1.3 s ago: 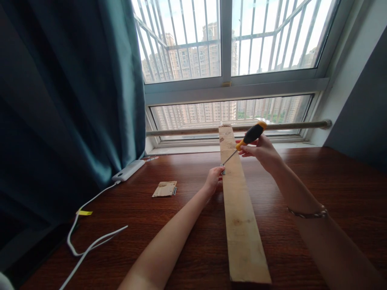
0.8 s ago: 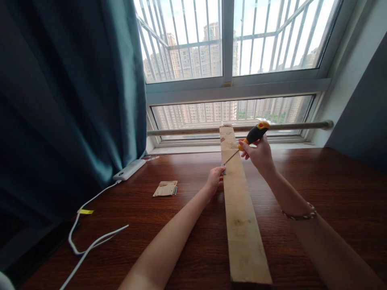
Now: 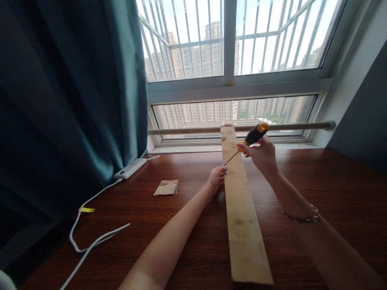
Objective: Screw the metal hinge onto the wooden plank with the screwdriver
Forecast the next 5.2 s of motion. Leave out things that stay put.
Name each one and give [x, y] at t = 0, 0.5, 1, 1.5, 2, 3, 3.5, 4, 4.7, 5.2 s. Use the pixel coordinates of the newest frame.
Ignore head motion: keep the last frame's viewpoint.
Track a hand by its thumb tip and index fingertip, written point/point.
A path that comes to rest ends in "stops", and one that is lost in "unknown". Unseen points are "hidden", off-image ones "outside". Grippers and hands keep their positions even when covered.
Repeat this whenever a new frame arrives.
right hand: [238, 142]/[250, 139] [242, 141]/[253, 137] [246, 138]/[254, 144] [241, 142]/[249, 149] [239, 146]/[245, 141] [240, 143]/[247, 144] [239, 142]/[248, 143] [243, 145]/[253, 135] [240, 147]/[245, 142] [237, 145]/[245, 145]

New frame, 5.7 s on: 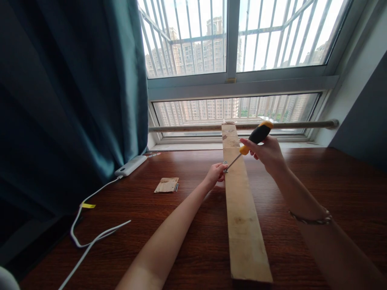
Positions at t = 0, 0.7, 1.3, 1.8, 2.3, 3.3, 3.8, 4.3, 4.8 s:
black and yellow screwdriver: [248, 145] [250, 145] [249, 144] [249, 144] [267, 141] [257, 180] [257, 180] [257, 180] [256, 187]

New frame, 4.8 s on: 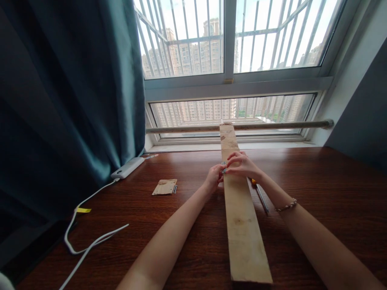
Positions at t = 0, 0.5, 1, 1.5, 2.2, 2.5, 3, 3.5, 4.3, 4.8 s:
right hand: [227, 170]/[228, 167] [224, 172]/[224, 169] [224, 170]/[225, 168] [224, 170]/[225, 168] [228, 163]/[228, 161] [227, 163]/[227, 162] [225, 163]/[228, 162] [226, 164]/[228, 163] [226, 164]/[224, 153] [225, 163]/[224, 156]

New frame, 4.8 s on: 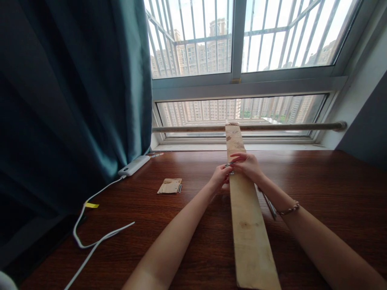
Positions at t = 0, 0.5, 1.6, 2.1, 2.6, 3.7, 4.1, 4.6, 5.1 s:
small metal hinge: [231, 169] [230, 168] [164, 171] [172, 184] [173, 186] [170, 188] stops
small metal screws: [231, 163] [239, 153] [225, 159] [225, 162] [217, 172] [205, 192] [204, 192] hidden hidden
left hand: [234, 168]/[234, 169] [233, 166]/[231, 171] [165, 172]/[166, 177] [171, 183]/[168, 186] [169, 183]/[168, 181] [208, 198]/[211, 195] [210, 199]/[212, 195] [183, 188]/[184, 190] [183, 187]/[181, 186]
right hand: [231, 164]/[231, 157] [240, 152]/[243, 149] [231, 160]/[230, 155] [229, 164]/[229, 157] [220, 175]/[221, 168] [207, 194]/[205, 189] [207, 195]/[204, 187] [257, 172]/[254, 174] [272, 180]/[270, 182]

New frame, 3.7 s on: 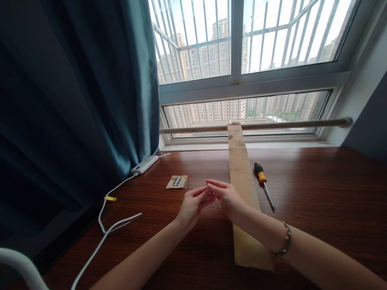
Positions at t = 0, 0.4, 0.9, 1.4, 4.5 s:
long wooden plank: [244, 191] [244, 191] [244, 191] [244, 191] [155, 160]
small metal screws: [208, 187] [207, 187] hidden hidden [187, 184]
left hand: [210, 190]/[213, 188] [212, 191]/[214, 188] [188, 183]/[189, 186] [188, 182]/[187, 182] [148, 155]/[142, 157]
right hand: [209, 186]/[207, 182] [208, 186]/[207, 181] [254, 167]/[252, 169] [268, 174]/[266, 176] [263, 186]/[267, 192]

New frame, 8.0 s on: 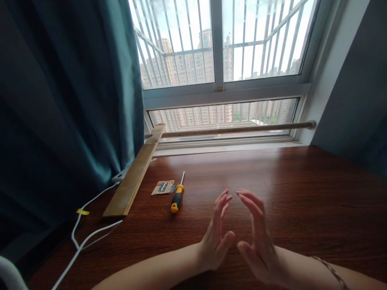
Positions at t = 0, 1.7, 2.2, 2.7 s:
left hand: [234, 238]/[228, 200] [228, 239]/[230, 237] [228, 244]/[229, 226] [231, 245]/[233, 232]
right hand: [240, 243]/[239, 200] [221, 272]/[207, 247] stops

